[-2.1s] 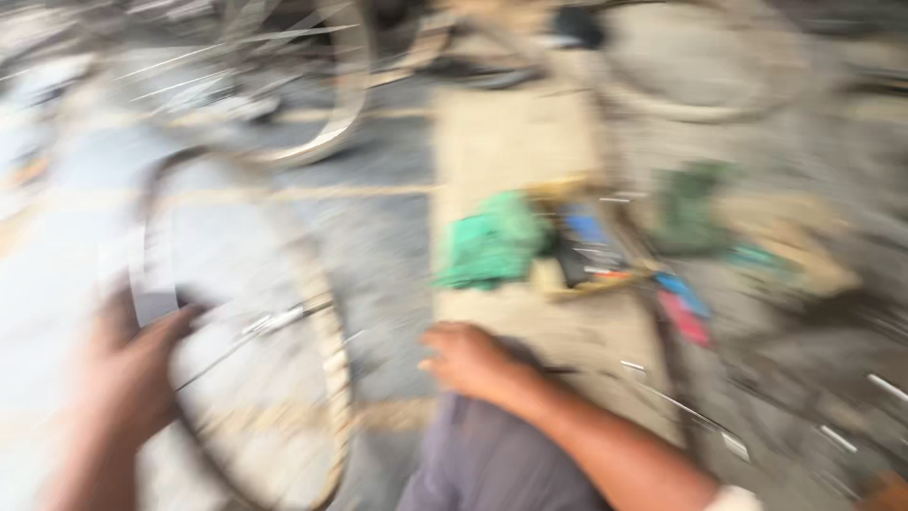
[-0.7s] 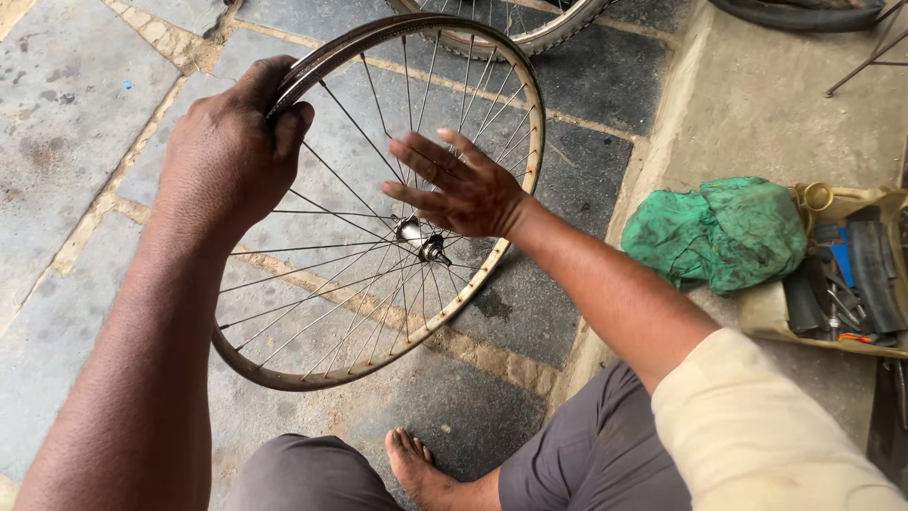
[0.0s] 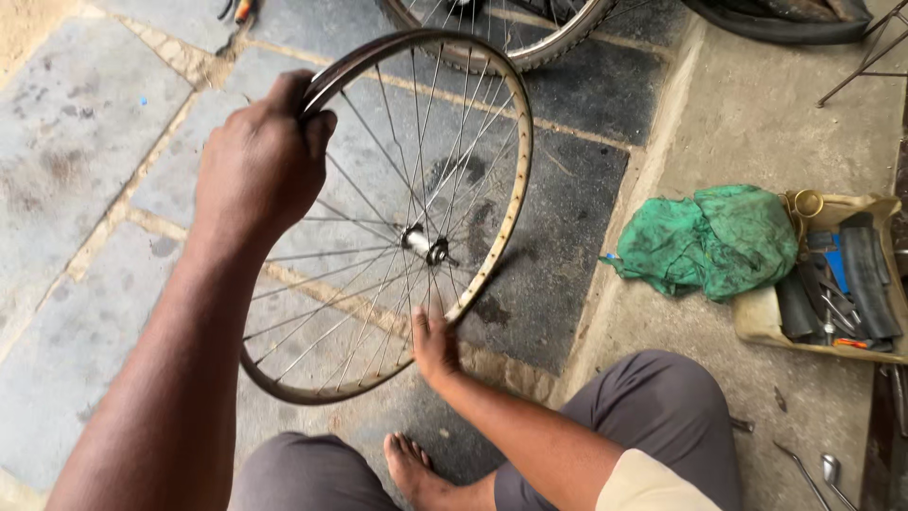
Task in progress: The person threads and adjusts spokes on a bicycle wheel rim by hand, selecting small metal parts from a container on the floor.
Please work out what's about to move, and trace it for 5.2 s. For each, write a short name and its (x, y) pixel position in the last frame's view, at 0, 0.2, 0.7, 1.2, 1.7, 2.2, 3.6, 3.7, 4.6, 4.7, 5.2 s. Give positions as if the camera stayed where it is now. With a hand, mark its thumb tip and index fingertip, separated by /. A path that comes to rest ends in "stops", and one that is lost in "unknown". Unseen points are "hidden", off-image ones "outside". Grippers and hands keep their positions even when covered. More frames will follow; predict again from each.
bare spoked bicycle wheel: (394, 227) (398, 234) (431, 203) (394, 186) (370, 177) (373, 193) (361, 320) (362, 323) (377, 305) stops
left hand: (321, 108)/(307, 77) (333, 120)/(305, 80) (486, 102)/(434, 108) (363, 94)/(334, 75) (336, 99)/(307, 44) (326, 110)/(280, 92) (297, 375)/(249, 343) (319, 315)/(272, 258) (316, 252)/(310, 238) (305, 246)/(301, 236) (283, 237)/(291, 224)
right hand: (408, 293)/(445, 267) (377, 349)/(385, 338) (691, 193)/(671, 193) (465, 105)/(403, 101) (452, 168)/(455, 126) (363, 310)/(390, 282) (407, 219)/(404, 223) (369, 258)/(372, 257) (373, 265)/(368, 250) (372, 256)/(363, 228) (332, 251)/(335, 243)

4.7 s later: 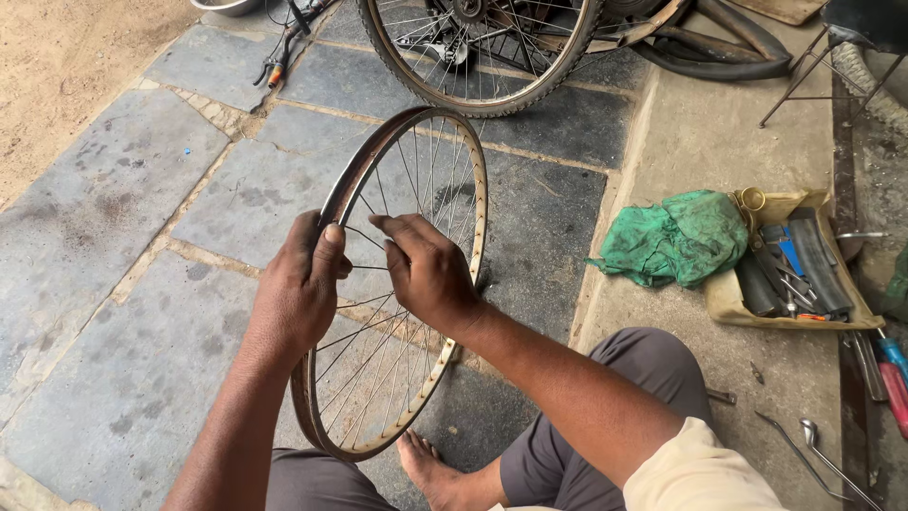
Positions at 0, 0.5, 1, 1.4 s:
left hand: (336, 227)/(330, 227) (318, 222)/(322, 219) (347, 229)/(373, 223) (337, 225)/(367, 223)
right hand: (387, 243)/(380, 221) (355, 239)/(357, 233) (384, 258)/(364, 232) (386, 262)/(360, 244)

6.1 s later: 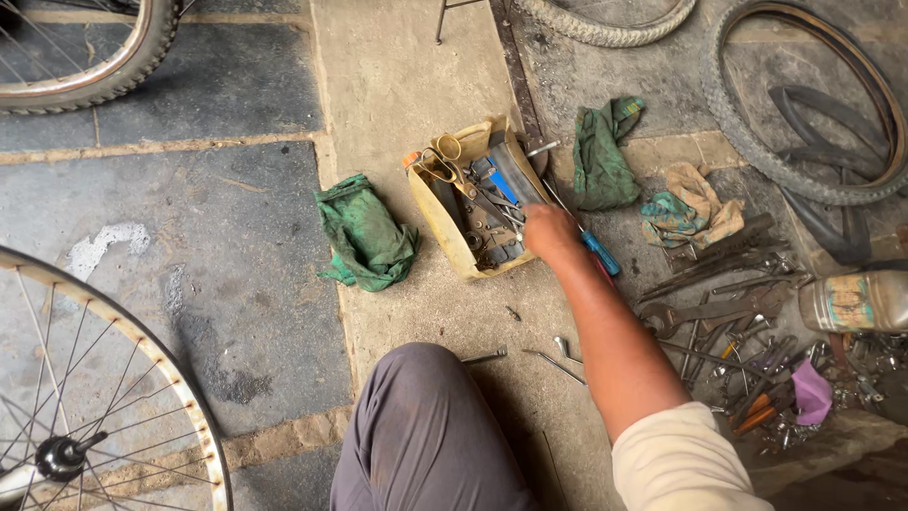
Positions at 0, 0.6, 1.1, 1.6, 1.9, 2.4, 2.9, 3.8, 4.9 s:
round metal spoke key: hidden hidden hidden (455, 203) (424, 274) (366, 406) outside (288, 435) outside
right hand: (535, 218)/(525, 208) (530, 220)/(524, 210) (515, 219)/(527, 203) (463, 211)/(458, 202) (304, 481)/(302, 469) outside outside (295, 440)/(287, 422) outside

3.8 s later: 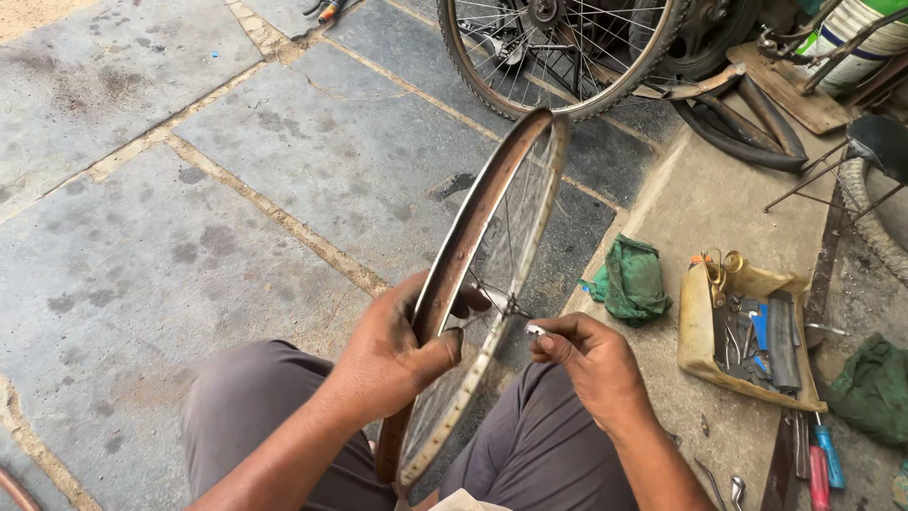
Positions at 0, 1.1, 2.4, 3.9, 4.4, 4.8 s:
bare spoked bicycle wheel: (475, 298) (438, 294) (445, 299) stops
round metal spoke key: (535, 331) (438, 297) (386, 292) (391, 302) (373, 305) (371, 313)
left hand: (451, 344)/(457, 292) (378, 355)/(348, 266) (358, 354)/(354, 287) (346, 309)/(361, 289) (343, 309)/(352, 288) (346, 315)/(351, 286)
right hand: (542, 335)/(535, 326) (423, 323)/(436, 297) (370, 295)/(387, 288) (386, 312)/(399, 296) (373, 298)/(367, 281) (371, 308)/(378, 293)

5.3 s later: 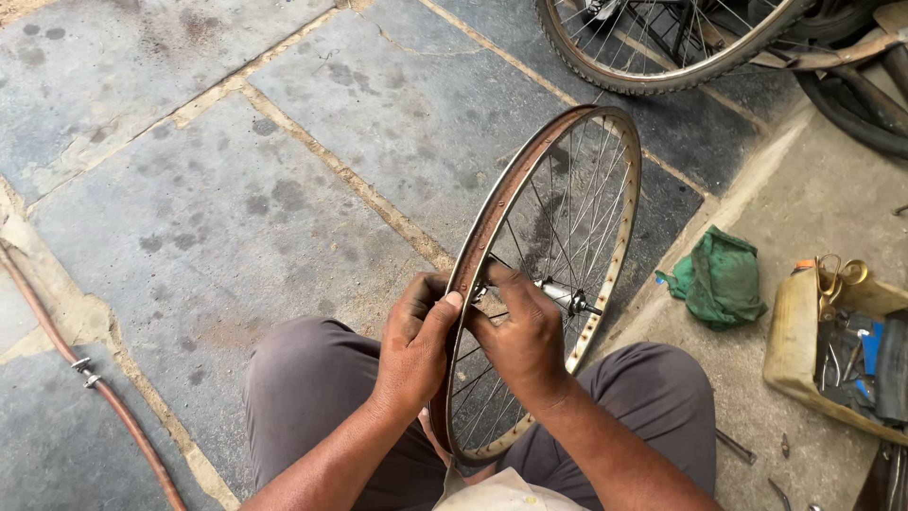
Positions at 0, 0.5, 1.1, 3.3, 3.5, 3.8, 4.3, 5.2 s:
bare spoked bicycle wheel: (536, 287) (529, 285) (531, 284) hidden (541, 252) (523, 285) (417, 281) (350, 316)
round metal spoke key: (478, 294) (474, 290) (471, 295) hidden (579, 325) hidden hidden hidden
left hand: (451, 299)/(457, 292) (455, 295)/(452, 256) (448, 293)/(451, 259) unknown
right hand: (460, 306)/(482, 272) (469, 293)/(464, 283) (472, 292)/(472, 273) unknown

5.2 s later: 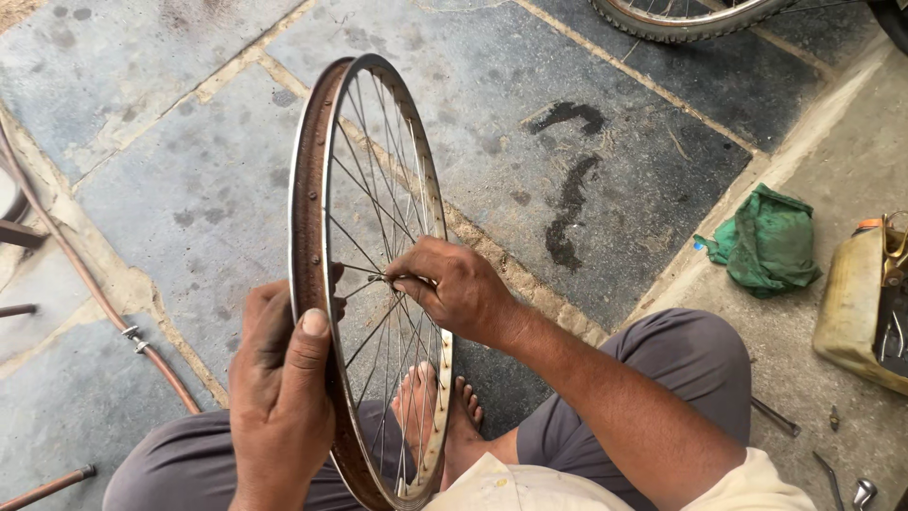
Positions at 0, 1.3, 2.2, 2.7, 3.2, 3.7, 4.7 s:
bare spoked bicycle wheel: (373, 281) (369, 284) (385, 287) (394, 284) (379, 281) (349, 295) (400, 249)
round metal spoke key: hidden hidden (485, 273) (488, 265) (694, 205) (451, 375) hidden
loose thin wire spoke: (362, 287) (366, 291) (380, 278) (432, 263) (609, 206) (410, 371) (419, 350)
left hand: (320, 309)/(336, 285) (378, 277)/(380, 275) (371, 264)/(383, 253) (379, 281)/(383, 270) (379, 273)/(379, 275) (369, 349)/(391, 366) (428, 464)/(399, 373)
right hand: (395, 282)/(393, 272) (414, 310)/(403, 291) (462, 266)/(460, 242) (473, 248)/(478, 255) (667, 186)/(672, 188) (448, 391)/(453, 371) (426, 327)/(421, 348)

